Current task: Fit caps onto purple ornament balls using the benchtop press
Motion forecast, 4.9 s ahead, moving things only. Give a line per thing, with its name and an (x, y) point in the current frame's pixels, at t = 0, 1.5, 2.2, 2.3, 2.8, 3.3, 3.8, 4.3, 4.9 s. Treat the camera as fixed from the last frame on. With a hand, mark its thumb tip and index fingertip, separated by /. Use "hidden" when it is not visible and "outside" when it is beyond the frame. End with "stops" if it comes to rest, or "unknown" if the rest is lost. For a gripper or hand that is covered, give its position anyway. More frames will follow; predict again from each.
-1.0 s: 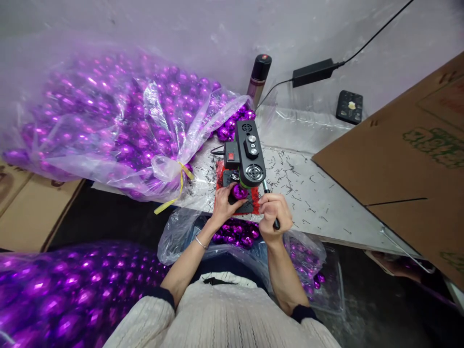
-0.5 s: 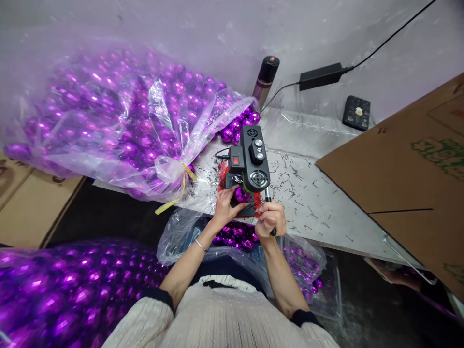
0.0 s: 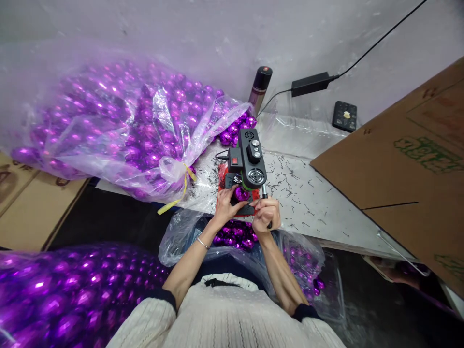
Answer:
black press lever handle: (268, 216) (275, 215) (276, 214) (276, 214) (277, 214) (275, 216) (271, 217) stops
purple ornament ball: hidden hidden (232, 195) (236, 195) (240, 194) stops
right hand: (265, 214)/(255, 216) (270, 206)/(260, 215) (270, 204)/(261, 214) (270, 205)/(261, 214) (269, 204)/(261, 214) (269, 207)/(259, 213) (268, 212)/(256, 216) (268, 211)/(257, 216) (269, 215)/(256, 216)

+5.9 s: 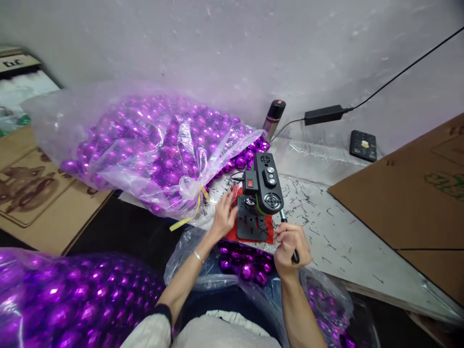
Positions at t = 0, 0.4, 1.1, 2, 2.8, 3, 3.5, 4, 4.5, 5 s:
black press lever handle: (291, 245) (290, 246) (294, 244) (292, 246) (283, 247) (280, 245) (295, 242) (290, 244) stops
purple ornament ball: hidden hidden (237, 213) (253, 218) (253, 218) (253, 216) (249, 242) hidden hidden hidden
purple ornament ball: hidden hidden (224, 178) (224, 178) (224, 178) (224, 178) (224, 178) (223, 177) (240, 209) (249, 214)
left hand: (238, 211)/(234, 193) (231, 166)/(234, 161) (235, 209)/(233, 207) (261, 227)/(251, 211) (260, 228)/(252, 211) (260, 227)/(252, 210) (257, 257)/(246, 224) (232, 176)/(226, 174) (243, 211)/(235, 203) (255, 222)/(246, 208)
right hand: (286, 234)/(275, 243) (285, 236)/(274, 244) (288, 233)/(275, 241) (285, 237)/(273, 242) (281, 244)/(268, 244) (279, 243)/(267, 244) (291, 229)/(277, 240) (287, 232)/(274, 243) stops

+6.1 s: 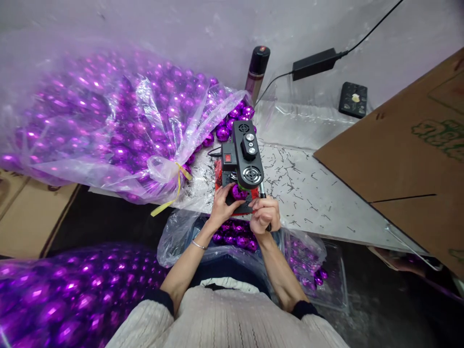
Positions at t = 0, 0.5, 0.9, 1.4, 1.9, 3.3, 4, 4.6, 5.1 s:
black press lever handle: (267, 217) (280, 207) (275, 211) (274, 212) (278, 211) (269, 216) (279, 212) stops
purple ornament ball: hidden hidden hidden (197, 151) (223, 197) (240, 192) (240, 193) hidden hidden
purple ornament ball: hidden hidden hidden hidden (194, 179) (194, 179) (194, 179) (201, 178) (220, 185)
left hand: (244, 200)/(236, 185) (243, 210)/(234, 191) (203, 168)/(200, 158) (202, 160)/(196, 147) (221, 196)/(222, 190) (246, 200)/(236, 184) (247, 203)/(238, 186) (208, 180)/(199, 169) (216, 182)/(219, 182)
right hand: (264, 215)/(252, 216) (273, 199)/(261, 212) (270, 204)/(258, 216) (268, 204)/(258, 217) (271, 202)/(259, 214) (267, 215)/(254, 216) (271, 205)/(259, 214) stops

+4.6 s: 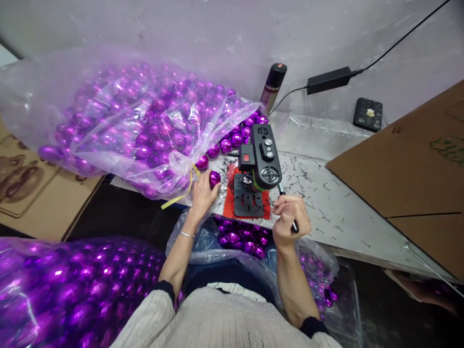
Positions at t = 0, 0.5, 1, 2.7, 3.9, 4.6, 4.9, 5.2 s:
purple ornament ball: (215, 179) (233, 187) (231, 196) hidden hidden hidden hidden hidden
purple ornament ball: hidden hidden hidden hidden (239, 205) (244, 193) (249, 196) (250, 196)
left hand: (220, 181)/(212, 171) (228, 183)/(231, 185) (224, 189)/(233, 195) (205, 165)/(199, 149) (234, 201)/(237, 202) (250, 201)/(240, 187) (254, 205)/(246, 191) (254, 204)/(246, 190)
right hand: (286, 204)/(272, 215) (284, 205)/(272, 215) (267, 212)/(287, 190) unknown

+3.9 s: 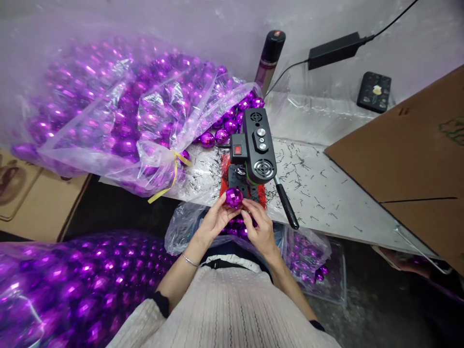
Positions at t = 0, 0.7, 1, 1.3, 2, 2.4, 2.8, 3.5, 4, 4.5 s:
black press lever handle: (287, 207) (287, 207) (287, 207) (287, 207) (275, 212) (274, 213) (283, 212) stops
purple ornament ball: (233, 198) (239, 185) (244, 187) (245, 188) (245, 188) (246, 188) (246, 188) hidden hidden hidden
purple ornament ball: hidden hidden hidden hidden hidden hidden hidden hidden (215, 167) (236, 178)
left hand: (228, 194)/(232, 194) (245, 192)/(234, 179) (250, 196)/(241, 182) (250, 196)/(241, 181) (248, 197)/(240, 182) (248, 196)/(240, 182) (248, 197)/(241, 181) (210, 146)/(214, 133) (218, 168)/(214, 162) (238, 184)/(231, 174)
right hand: (244, 213)/(239, 202) (266, 218)/(260, 212) (267, 220)/(262, 212) (274, 218)/(273, 208) (270, 212)/(262, 214) (270, 214)/(261, 215) (276, 204)/(268, 213) (276, 202)/(268, 215) (275, 202)/(267, 213) (275, 203)/(265, 213)

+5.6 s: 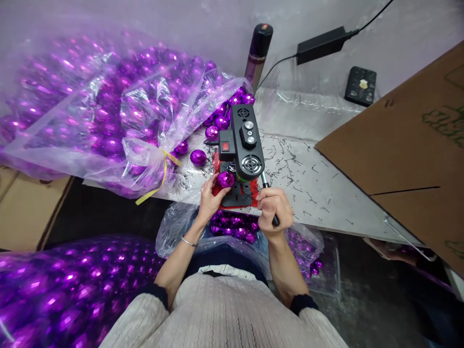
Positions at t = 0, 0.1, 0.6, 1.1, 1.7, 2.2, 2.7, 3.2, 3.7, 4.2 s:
black press lever handle: (272, 210) (275, 208) (282, 202) (278, 206) (267, 210) (266, 210) (281, 203) (274, 207) stops
purple ornament ball: (226, 180) (227, 180) (234, 181) (237, 184) (239, 186) (239, 185) (236, 191) hidden hidden hidden
purple ornament ball: (198, 158) (198, 158) (198, 158) (198, 158) (198, 158) (198, 158) (198, 158) (198, 158) (201, 161) (229, 183)
left hand: (230, 187)/(220, 174) (229, 186)/(219, 174) (236, 189)/(228, 175) (242, 194)/(233, 178) (243, 194)/(234, 178) (242, 193)/(234, 178) (239, 200)/(232, 184) (210, 203)/(216, 188) (210, 164)/(201, 152) (236, 189)/(226, 173)
right hand: (265, 201)/(256, 210) (267, 199)/(258, 210) (274, 188)/(263, 206) (269, 194)/(260, 209) (263, 207)/(252, 210) (263, 209)/(252, 210) (274, 191)/(262, 206) (268, 198)/(258, 209) stops

